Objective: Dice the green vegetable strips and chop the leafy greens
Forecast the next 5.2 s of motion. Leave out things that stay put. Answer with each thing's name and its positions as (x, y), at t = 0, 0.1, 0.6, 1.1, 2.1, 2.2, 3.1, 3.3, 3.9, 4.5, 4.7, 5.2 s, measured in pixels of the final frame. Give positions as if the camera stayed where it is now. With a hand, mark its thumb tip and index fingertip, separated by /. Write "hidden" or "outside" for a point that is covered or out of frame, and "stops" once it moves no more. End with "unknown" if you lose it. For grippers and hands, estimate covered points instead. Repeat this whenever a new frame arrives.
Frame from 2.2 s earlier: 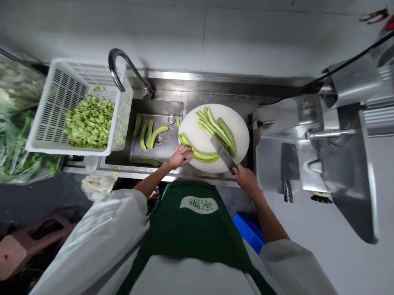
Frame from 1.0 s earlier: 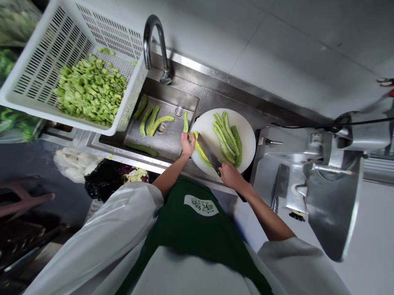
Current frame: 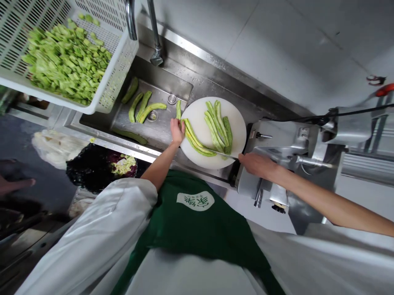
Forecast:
steel cleaver: (222, 154) (226, 156) (234, 166) (237, 172) (213, 144) (213, 144) (202, 140) (205, 147) (215, 161) (220, 178) (207, 166) (212, 153)
long peeled green gourd: (196, 142) (196, 142) (200, 148) (202, 144) (200, 147) (200, 147) (194, 141) (194, 140) (201, 147) (202, 149) (202, 149) hidden
left hand: (185, 122)/(181, 126) (185, 122)/(181, 126) (193, 128)/(190, 130) (208, 147)/(205, 148) (200, 155)/(200, 154) (199, 152)/(199, 151) (190, 132)/(189, 133) (190, 132)/(188, 133) (191, 132)/(189, 133) (224, 116)/(222, 116) (226, 127)/(225, 126) (201, 146)/(203, 148)
right hand: (248, 163)/(243, 162) (252, 164)/(247, 164) (253, 182)/(249, 180) (258, 190)/(255, 189) (219, 162)/(218, 164) (218, 163)/(218, 164) (210, 157)/(211, 160) (214, 164)/(216, 167) (231, 178)/(231, 176) (235, 197)/(231, 194) (218, 183)/(217, 182) (217, 167)/(216, 168)

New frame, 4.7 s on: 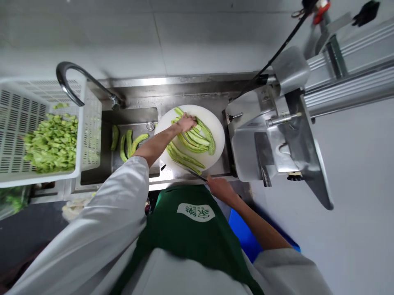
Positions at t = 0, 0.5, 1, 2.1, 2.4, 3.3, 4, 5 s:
steel cleaver: (193, 172) (194, 157) (178, 148) (174, 145) (173, 141) (184, 154) (177, 163) (182, 146)
left hand: (195, 128)/(194, 128) (176, 157)/(180, 157) (172, 154)/(173, 154) (175, 150)/(177, 149) (174, 150)/(176, 150) (176, 153)/(177, 152) (208, 131)/(210, 129) (160, 154)/(162, 152)
right hand: (209, 183)/(210, 182) (203, 168)/(205, 169) (189, 165)/(192, 165) (184, 159)/(187, 159) (184, 154)/(187, 154) (195, 169)/(198, 169) (189, 176)/(191, 175) (191, 163)/(194, 164)

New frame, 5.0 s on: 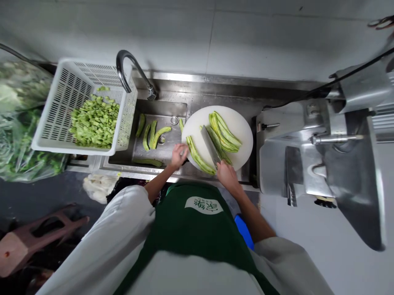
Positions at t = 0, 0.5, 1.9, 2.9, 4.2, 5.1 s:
steel cleaver: (211, 146) (193, 145) (216, 169) (225, 175) (250, 171) (245, 149)
bunch of green vegetable strips: (223, 135) (223, 135) (223, 135) (223, 135) (216, 148) (220, 143)
left hand: (188, 150)/(188, 148) (190, 143)/(191, 144) (190, 143)/(192, 143) (202, 164)/(199, 158) (209, 160)/(218, 140) (227, 157)/(228, 138)
right hand: (218, 164)/(219, 166) (201, 165)/(203, 166) (241, 183)/(239, 183) (246, 192)/(247, 191) (252, 194)/(250, 196) (244, 167)/(242, 169)

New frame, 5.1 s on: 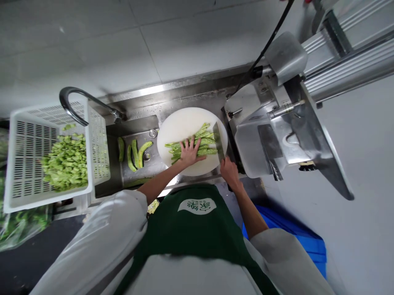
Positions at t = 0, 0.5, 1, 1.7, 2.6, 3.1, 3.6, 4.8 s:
steel cleaver: (219, 143) (220, 142) (222, 140) (223, 141) (226, 141) (224, 134) (222, 132) (231, 147)
left hand: (205, 155)/(200, 137) (201, 146)/(198, 125) (195, 137)/(192, 122) (204, 131)/(203, 125) (203, 126)/(201, 120) (205, 126)/(206, 127) (206, 125)/(207, 125) (211, 123)/(210, 121)
right hand: (222, 161)/(222, 162) (225, 160)/(225, 161) (226, 159)/(226, 160) (228, 159)/(227, 160) (234, 159)/(234, 160) (235, 151)/(236, 153) (235, 146)/(236, 147) (242, 165)/(242, 164)

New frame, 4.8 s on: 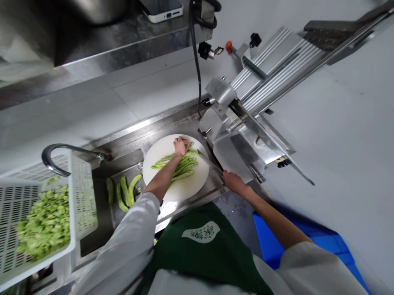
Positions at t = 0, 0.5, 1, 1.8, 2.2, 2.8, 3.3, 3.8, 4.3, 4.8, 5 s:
steel cleaver: (211, 163) (208, 163) (206, 163) (200, 150) (195, 150) (186, 156) (189, 154) (189, 155) (190, 160) (177, 160) (176, 159)
bunch of green vegetable strips: (179, 165) (177, 167) (177, 167) (179, 163) (176, 166) (173, 170) (171, 171) (171, 172) stops
left hand: (190, 145)/(189, 144) (153, 178)/(147, 172) unknown

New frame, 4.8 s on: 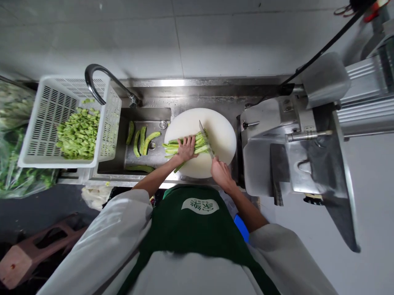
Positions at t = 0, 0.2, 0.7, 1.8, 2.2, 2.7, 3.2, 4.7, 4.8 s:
steel cleaver: (206, 138) (205, 136) (203, 137) (195, 137) (189, 138) (186, 140) (184, 142) (179, 143) (183, 144)
left hand: (198, 154)/(195, 135) (197, 154)/(196, 135) (195, 157)/(189, 136) (189, 162)/(183, 138) (187, 162)/(182, 139) (185, 163)/(177, 140) (183, 160)/(176, 142) (183, 161)/(175, 146) (184, 160)/(177, 145)
right hand: (217, 164)/(215, 161) (215, 159)/(212, 158) (212, 157)/(214, 157) (203, 153)/(205, 153) (198, 155)/(200, 156) (194, 158)/(196, 158) (192, 160)/(195, 161) (189, 159)/(192, 159) (192, 160)/(195, 160)

